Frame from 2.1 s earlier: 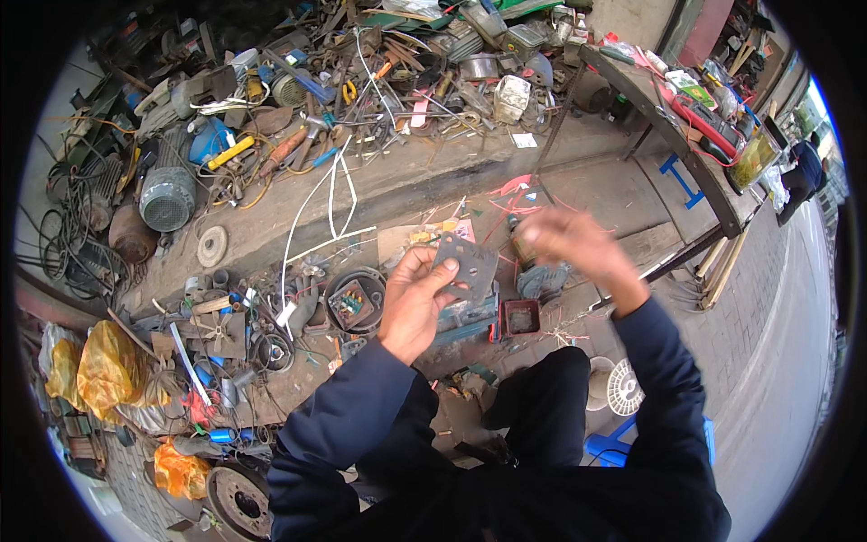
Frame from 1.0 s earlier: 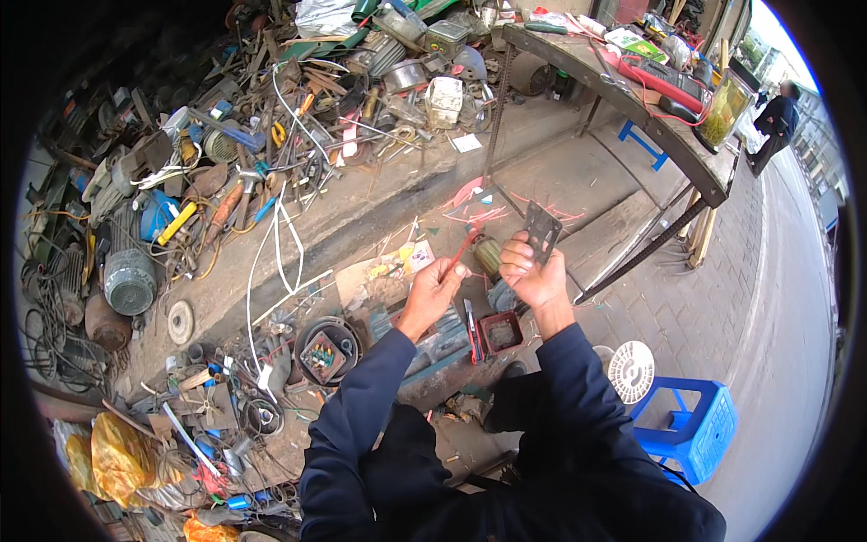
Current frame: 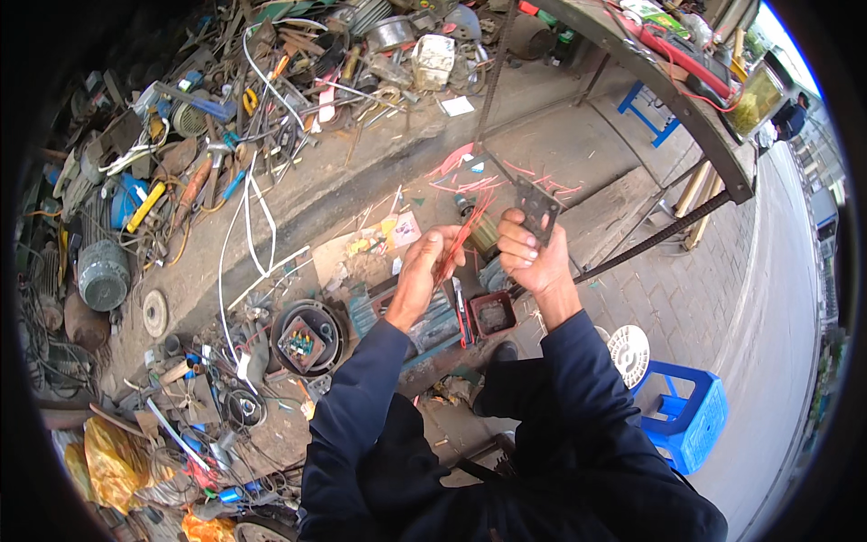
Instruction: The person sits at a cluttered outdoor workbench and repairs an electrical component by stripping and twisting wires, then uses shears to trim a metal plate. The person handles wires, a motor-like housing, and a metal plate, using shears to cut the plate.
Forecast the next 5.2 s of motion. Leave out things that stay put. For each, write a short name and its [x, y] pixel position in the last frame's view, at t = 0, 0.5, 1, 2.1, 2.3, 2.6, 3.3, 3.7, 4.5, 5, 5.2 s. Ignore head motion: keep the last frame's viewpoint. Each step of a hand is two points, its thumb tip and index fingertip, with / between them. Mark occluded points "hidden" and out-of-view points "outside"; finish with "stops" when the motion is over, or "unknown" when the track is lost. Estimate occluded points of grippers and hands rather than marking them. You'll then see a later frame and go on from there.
dark perforated metal plate: [536, 210] [530, 203] [537, 197] [526, 206] [536, 211] [523, 229] [527, 225] [523, 222] [498, 242] [497, 245] [489, 247]
bunch of thin red wires: [463, 234] [453, 244] [465, 254] [483, 264] [486, 266] [479, 259] [489, 269] stops
left hand: [439, 232]/[463, 232] [425, 272]/[432, 255] [401, 326]/[394, 312] [461, 304]/[472, 305] [464, 290]/[480, 282] [469, 270]/[479, 255] [481, 279]/[489, 267] [480, 276]/[488, 266] [479, 277]/[487, 268] [478, 282]/[484, 270] [477, 284]/[482, 271]
right hand: [542, 209]/[526, 219] [535, 202]/[521, 214] [538, 202]/[528, 211] [531, 208]/[525, 217] [545, 210]/[528, 223] [534, 226]/[513, 239] [526, 217]/[522, 230] [525, 219]/[520, 230] [509, 224]/[509, 239] [512, 233]/[511, 241] [504, 233]/[503, 243]

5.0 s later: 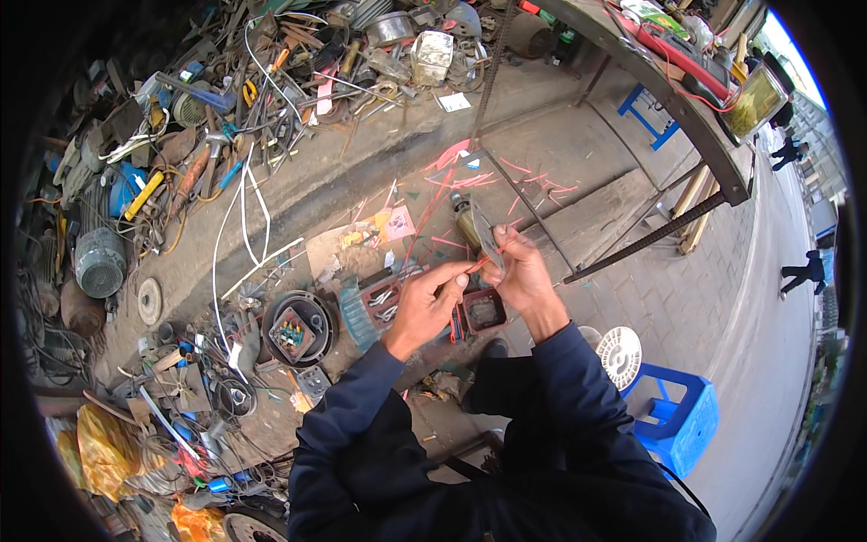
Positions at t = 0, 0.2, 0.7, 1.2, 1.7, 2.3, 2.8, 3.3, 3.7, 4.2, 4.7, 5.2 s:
dark perforated metal plate: [486, 240] [478, 242] [468, 273] [468, 293] [489, 271] [489, 265] [487, 263] [486, 264] [483, 263] [467, 269] [464, 263] [431, 268]
bunch of thin red wires: [478, 264] [480, 265] [482, 287] [461, 315] [454, 300] [458, 283] [462, 277] [463, 276] [462, 274] [476, 262] [472, 254] [460, 249]
left hand: [466, 276]/[473, 264] [464, 278]/[470, 265] [467, 301]/[459, 292] [447, 328]/[446, 302] [432, 240]/[442, 234] [434, 265]/[437, 261] [426, 269]/[450, 251] [430, 266]/[450, 249] [429, 264]/[449, 250] [438, 264]/[441, 235] [443, 259]/[443, 251] [426, 268]/[425, 265]
right hand: [501, 228]/[500, 237] [494, 228]/[493, 238] [490, 256]/[484, 264] [471, 267]/[461, 277] [485, 258]/[470, 265] [481, 255]/[471, 261] [483, 252]/[469, 260] [481, 252]/[467, 260] [479, 252]/[465, 259] [467, 251]/[458, 257] [462, 245]/[455, 254] [443, 248]/[438, 261]

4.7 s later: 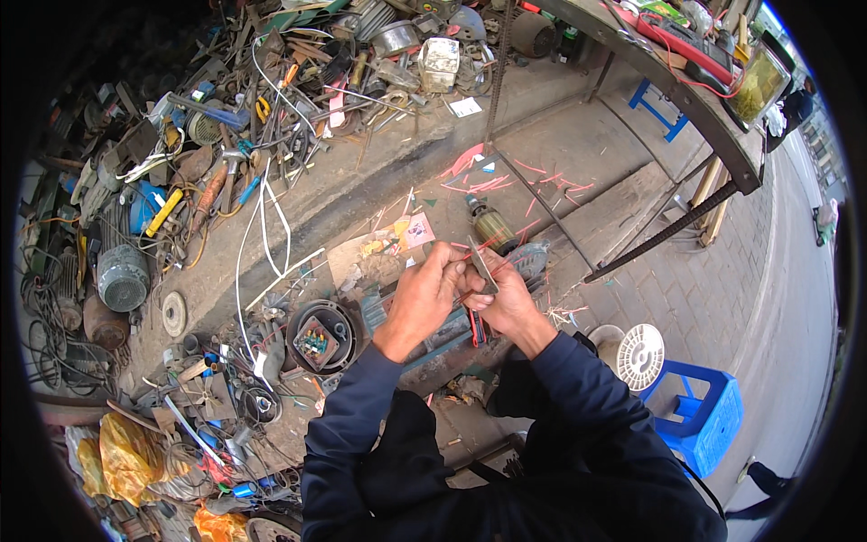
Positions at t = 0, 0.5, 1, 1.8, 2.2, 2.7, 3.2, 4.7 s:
dark perforated metal plate: [481, 267] [448, 273] [431, 298] [418, 304] [417, 307] [415, 305] stops
bunch of thin red wires: [488, 257] [476, 253] [456, 264] [463, 303] [459, 303] [454, 300] [457, 306] hidden
left hand: [460, 264]/[460, 256] [443, 274]/[443, 271] [428, 313]/[422, 296] [393, 316]/[397, 309] [404, 310]/[404, 317] [396, 300]/[399, 302] [393, 308]/[385, 301] [383, 298]/[380, 297]
right hand: [478, 250]/[471, 258] [460, 253]/[455, 266] [435, 277]/[433, 282] [431, 300]/[439, 296] [425, 300]/[434, 296] [415, 287]/[422, 286] [419, 298]/[425, 289] [428, 321]/[422, 296]

